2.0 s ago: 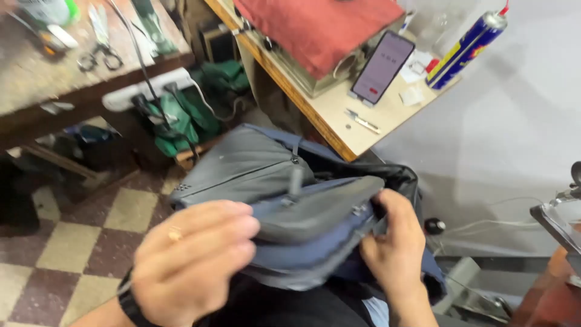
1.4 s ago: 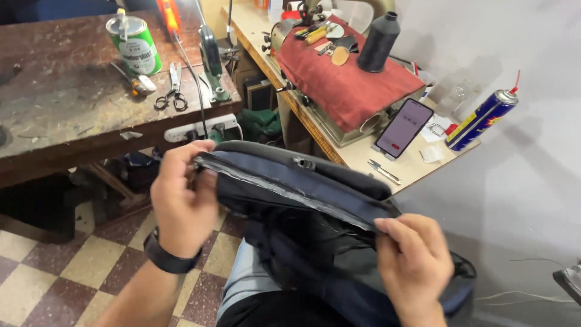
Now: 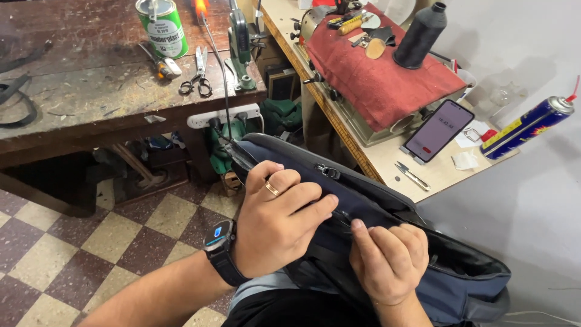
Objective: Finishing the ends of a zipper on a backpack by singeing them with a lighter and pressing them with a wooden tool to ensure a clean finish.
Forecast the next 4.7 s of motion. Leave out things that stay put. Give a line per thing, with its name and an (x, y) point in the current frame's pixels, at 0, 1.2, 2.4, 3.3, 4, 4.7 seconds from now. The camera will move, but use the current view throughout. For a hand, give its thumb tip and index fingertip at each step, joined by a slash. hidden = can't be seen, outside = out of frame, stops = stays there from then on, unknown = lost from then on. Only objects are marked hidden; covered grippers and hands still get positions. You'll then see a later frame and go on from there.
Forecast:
navy and black backpack: (363, 232) (370, 232) (370, 230) (371, 229) (332, 214) (312, 212)
left hand: (328, 202)/(333, 201) (334, 220)/(335, 222) (318, 200)/(326, 222) (340, 227)/(345, 239) (303, 190)/(304, 209) (254, 139)/(260, 144)
right hand: (359, 224)/(357, 225) (362, 242)/(366, 244) (377, 238)/(379, 236) (363, 246)/(365, 249) (364, 290)/(358, 239) (322, 185)/(328, 172)

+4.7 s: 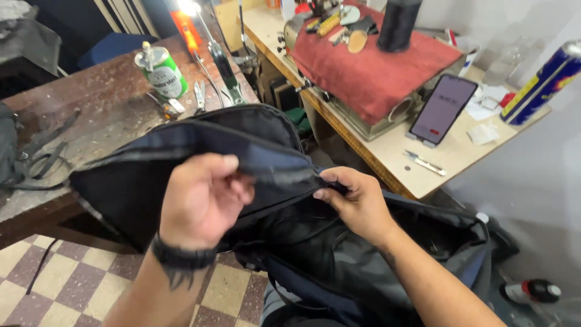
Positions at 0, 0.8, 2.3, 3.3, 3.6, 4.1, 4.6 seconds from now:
navy and black backpack: (304, 223) (328, 238) (286, 236) (171, 239) (178, 263) (215, 304) (244, 294)
white lighter: (176, 105) (176, 105) (176, 105) (183, 100) (174, 121) (270, 237) (265, 247)
left hand: (231, 164)/(236, 167) (326, 163)/(322, 162) (303, 208)/(302, 209) (218, 214)/(219, 223) (219, 210)/(230, 220) (212, 231)/(217, 239) (207, 206)/(180, 235)
right hand: (315, 193)/(319, 179) (330, 210)/(329, 203) (315, 205)/(317, 206) (191, 101)/(188, 98) (174, 127)/(168, 112) (267, 247)/(262, 217) (261, 243)/(250, 218)

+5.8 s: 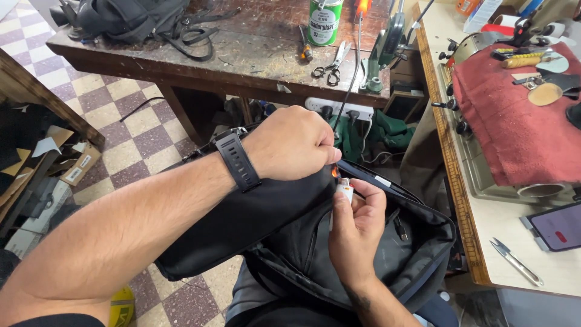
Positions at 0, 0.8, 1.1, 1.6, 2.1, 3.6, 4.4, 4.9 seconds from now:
navy and black backpack: (309, 232) (309, 229) (310, 228) (322, 218) (326, 220) (346, 215) (343, 209) (340, 211)
white lighter: (343, 197) (374, 191) (418, 177) (386, 207) (344, 213) (326, 171) (328, 168) (336, 152)
left hand: (335, 153)/(303, 157) (326, 144)/(329, 161) (323, 140)/(326, 153) (313, 152)/(296, 154) (291, 124)/(269, 127) (289, 124)/(278, 135) (287, 126)/(278, 136) (284, 131)/(272, 144)
right hand: (342, 195)/(350, 186) (350, 187)/(384, 173) (400, 163)/(419, 156) (373, 200)/(378, 176) (325, 202)/(318, 189) (308, 160)/(306, 158) (310, 154)/(307, 155) (303, 155)/(304, 152)

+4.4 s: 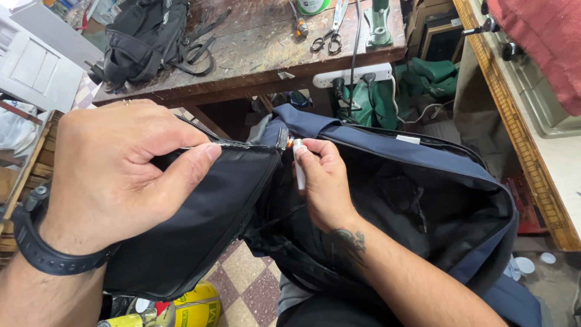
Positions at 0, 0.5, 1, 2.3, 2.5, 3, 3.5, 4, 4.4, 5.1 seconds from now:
navy and black backpack: (304, 213) (299, 216) (291, 228) (281, 225) (278, 226) (277, 226) (274, 227) (272, 228) (280, 234) (326, 164)
white lighter: (300, 163) (306, 143) (397, 147) (327, 198) (332, 197) (332, 194) (339, 186) (445, 137) (304, 165) (398, 73)
left hand: (212, 142)/(209, 154) (208, 149)/(204, 165) (270, 279)/(255, 267) (292, 283)/(277, 319) (289, 283)/(282, 313) (295, 287)/(284, 316) (294, 290)/(283, 316) (281, 283)/(271, 315) (274, 134)/(250, 152) (193, 110)/(159, 72)
right hand: (300, 146)/(300, 147) (294, 148)/(295, 145) (396, 160)/(390, 118) (319, 186)/(321, 186) (323, 183)/(314, 183) (323, 180)/(323, 180) (332, 173)/(329, 159) (410, 121)/(419, 115) (267, 181)/(269, 132) (373, 47)/(380, 11)

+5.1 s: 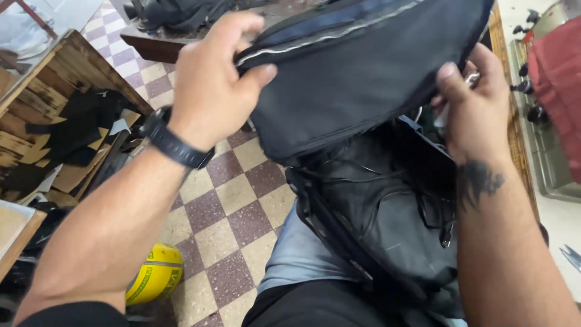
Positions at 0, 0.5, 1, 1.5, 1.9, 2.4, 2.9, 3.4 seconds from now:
navy and black backpack: (372, 159) (364, 151) (351, 154) (349, 151) (349, 152) (349, 154) (347, 157) (343, 152)
white lighter: (457, 100) (393, 195) (349, 196) (337, 178) (335, 183) (338, 183) (363, 185) (387, 187)
left hand: (275, 70)/(262, 24) (286, 23)/outside (304, 31)/outside (309, 34)/outside (312, 35)/outside (312, 41)/outside (312, 40)/outside (297, 25)/outside
right hand: (444, 70)/(459, 41) (383, 202)/(392, 174) (351, 190)/(343, 157) (337, 175)/(338, 162) (337, 182)/(338, 167) (340, 180)/(343, 167) (343, 184)/(376, 175) (371, 177)/(378, 168)

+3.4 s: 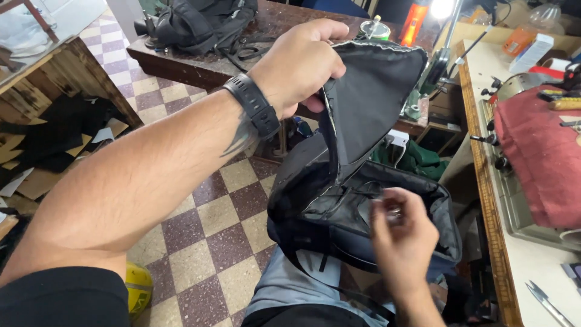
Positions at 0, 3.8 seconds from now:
left hand: (334, 67)/(347, 32) (313, 48)/(299, 46)

